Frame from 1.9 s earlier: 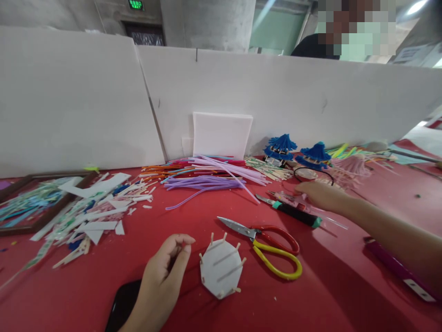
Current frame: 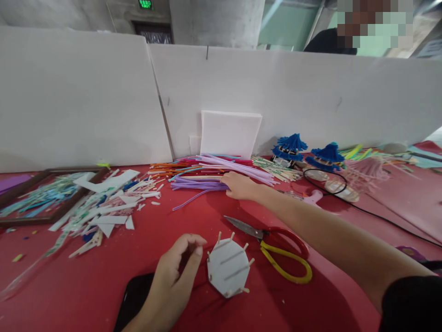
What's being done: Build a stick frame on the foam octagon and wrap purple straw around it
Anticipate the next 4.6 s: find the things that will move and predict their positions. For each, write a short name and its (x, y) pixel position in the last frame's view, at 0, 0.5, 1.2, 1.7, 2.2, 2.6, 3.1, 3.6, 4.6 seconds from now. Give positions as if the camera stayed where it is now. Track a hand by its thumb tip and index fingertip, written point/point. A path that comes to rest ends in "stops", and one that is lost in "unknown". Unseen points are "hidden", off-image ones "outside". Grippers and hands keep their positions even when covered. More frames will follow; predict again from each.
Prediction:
white foam octagon with wooden sticks: (229, 267) (229, 264) (229, 264) (230, 259) (217, 231) (208, 215) stops
bunch of purple straws: (206, 184) (204, 188) (208, 174) (234, 162) (260, 182) (263, 211) (227, 258) (208, 266) (183, 120)
left hand: (199, 246)/(204, 244) (213, 272)/(213, 247) (232, 302)/(223, 256) (224, 274)/(222, 255) (209, 239)/(210, 235) (200, 216)/(205, 206) (205, 234)/(230, 235) (215, 229)/(211, 261) (180, 142)/(172, 143)
right hand: (223, 191)/(221, 185) (221, 190)/(219, 183) (221, 178)/(220, 171) (256, 176)/(252, 170) (265, 192)/(268, 194) (249, 220)/(244, 215) (220, 289)/(219, 281) (237, 239)/(236, 263) (248, 237)/(259, 261)

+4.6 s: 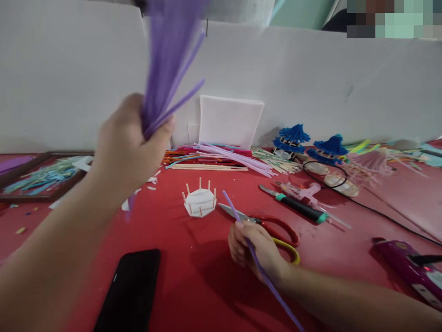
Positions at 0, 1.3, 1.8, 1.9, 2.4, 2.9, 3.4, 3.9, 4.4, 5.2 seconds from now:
white foam octagon with wooden sticks: (200, 202) (200, 202) (200, 202) (207, 215) (208, 211) (208, 211) (207, 211) (207, 211) (208, 205) (213, 200)
bunch of purple straws: (160, 88) (208, 174) stops
single purple straw: (260, 267) (237, 266) (200, 275) (201, 274) (200, 273) (201, 270) (202, 270) (260, 211) (257, 216) (263, 204)
scissors with red and yellow handles: (261, 225) (261, 225) (261, 225) (261, 225) (261, 225) (261, 225) (261, 225) (261, 225) (260, 222) (266, 216)
left hand: (169, 122)/(162, 124) (179, 160)/(197, 170) (184, 184)/(186, 186) (197, 202)/(191, 199) (199, 222)/(203, 216) (208, 224)/(209, 225) (206, 228)/(209, 217) (203, 225)/(202, 223) (200, 225)/(201, 217) (195, 202)/(185, 202)
right hand: (237, 222)/(246, 245) (227, 226)/(224, 238) (213, 248)/(211, 258) (213, 246)/(214, 255) (211, 246)/(214, 253) (208, 236)/(210, 242) (211, 230)/(210, 241) (243, 211)/(242, 205) (256, 219)/(258, 217) (251, 196)/(245, 199)

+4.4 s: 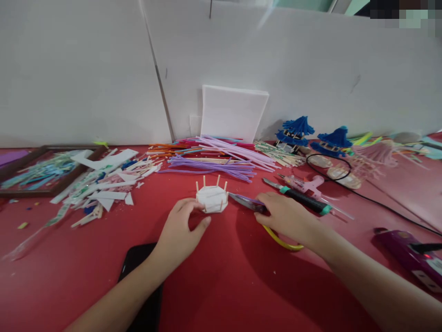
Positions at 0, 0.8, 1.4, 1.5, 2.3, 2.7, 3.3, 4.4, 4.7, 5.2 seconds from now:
white foam octagon with wooden sticks: (212, 198) (218, 192) (221, 207) (217, 207) (202, 198) (207, 203) stops
single purple straw: (261, 208) (269, 196) (243, 203) (240, 206) (229, 220) (229, 222) (230, 221) (266, 235) stops
scissors with red and yellow handles: (264, 214) (273, 208) stops
left hand: (205, 218)/(205, 210) (200, 195)/(190, 195) (226, 237)/(208, 193) (225, 229)/(204, 190) (211, 213)/(187, 186) (217, 217)/(194, 189) (219, 223)/(198, 185) (216, 225)/(198, 189) (216, 223)/(198, 186) (213, 218)/(195, 187)
right hand: (259, 211)/(261, 210) (257, 188)/(250, 191) (232, 210)/(234, 220) (229, 217)/(231, 225) (240, 224)/(229, 221) (239, 222)/(232, 222) (239, 223)/(231, 220) (238, 240)/(233, 245) (237, 240)/(227, 240) (238, 237)/(227, 233)

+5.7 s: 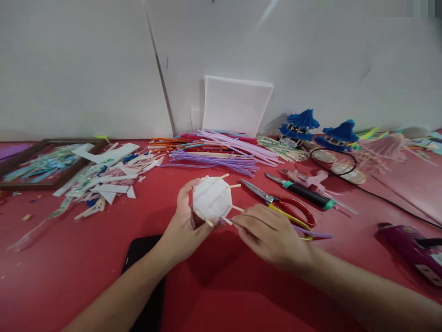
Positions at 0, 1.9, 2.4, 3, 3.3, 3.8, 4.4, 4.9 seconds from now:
single purple straw: (271, 228) (281, 227) (276, 229) (287, 222) (286, 223) (282, 222) (269, 224) (237, 250)
left hand: (221, 214)/(201, 182) (215, 216)/(200, 183) (209, 218)/(198, 180) (218, 224)/(207, 183) (221, 220)/(207, 184) (213, 215)/(198, 184) (208, 213)/(204, 196) (213, 214)/(206, 194)
right hand: (239, 225)/(233, 225) (238, 229)/(234, 231) (238, 233)/(226, 234) (240, 225)/(231, 223) (240, 226)/(229, 222) (245, 217)/(237, 214) (243, 223)/(233, 216) (236, 255)/(220, 252)

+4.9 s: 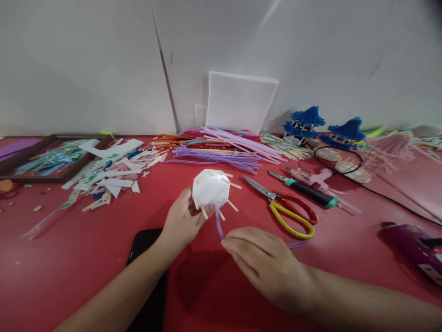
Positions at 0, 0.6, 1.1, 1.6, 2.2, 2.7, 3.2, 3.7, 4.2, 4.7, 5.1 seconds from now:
white foam octagon with wooden sticks: (211, 189) (207, 187) (210, 191) (217, 197) (222, 195) (221, 194) (219, 194) (220, 195) (219, 195) (199, 182) (200, 183)
single purple straw: (238, 243) (263, 227) (277, 232) (278, 234) (278, 238) (249, 222) (292, 235) (292, 236) (291, 234) (238, 214) (223, 236)
left hand: (215, 209)/(208, 190) (216, 204)/(209, 198) (218, 205)/(210, 197) (223, 210)/(218, 201) (228, 214)/(220, 199) (225, 213)/(220, 197) (225, 211)/(220, 192) (223, 213)/(220, 192) (221, 212)/(220, 192) (202, 202)/(193, 186) (209, 205)/(201, 186)
right hand: (237, 248)/(221, 244) (237, 216)/(229, 213) (236, 218)/(228, 218) (232, 224)/(228, 228) (228, 221)/(232, 231) (226, 219)/(232, 229) (234, 225)/(228, 223) (234, 225)/(228, 222) (236, 219)/(238, 223) (243, 217)/(239, 225) (227, 237)/(223, 244)

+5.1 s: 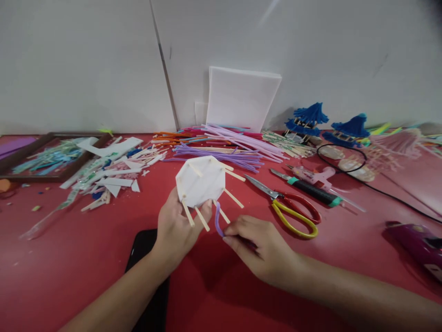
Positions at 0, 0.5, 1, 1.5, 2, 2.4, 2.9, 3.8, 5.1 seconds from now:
white foam octagon with wooden sticks: (201, 182) (212, 189) (214, 191) (217, 194) (218, 194) (219, 197) (224, 204) (223, 199) (219, 196)
single purple straw: (224, 236) (233, 251) (261, 260) (263, 257) (265, 255) (226, 223) (290, 232) (284, 226) (277, 219)
left hand: (210, 204)/(202, 186) (216, 215)/(209, 189) (217, 214)/(212, 196) (218, 217)/(216, 200) (218, 216)/(216, 202) (224, 216)/(225, 197) (230, 226)/(232, 221) (229, 219)/(228, 210) (225, 217)/(227, 206)
right hand: (229, 237)/(225, 245) (226, 241)/(225, 249) (229, 228)/(232, 232) (223, 221)/(234, 229) (224, 217)/(232, 227) (236, 225)/(225, 221) (237, 233)/(226, 232) (239, 225)/(226, 225) (243, 219)/(235, 218)

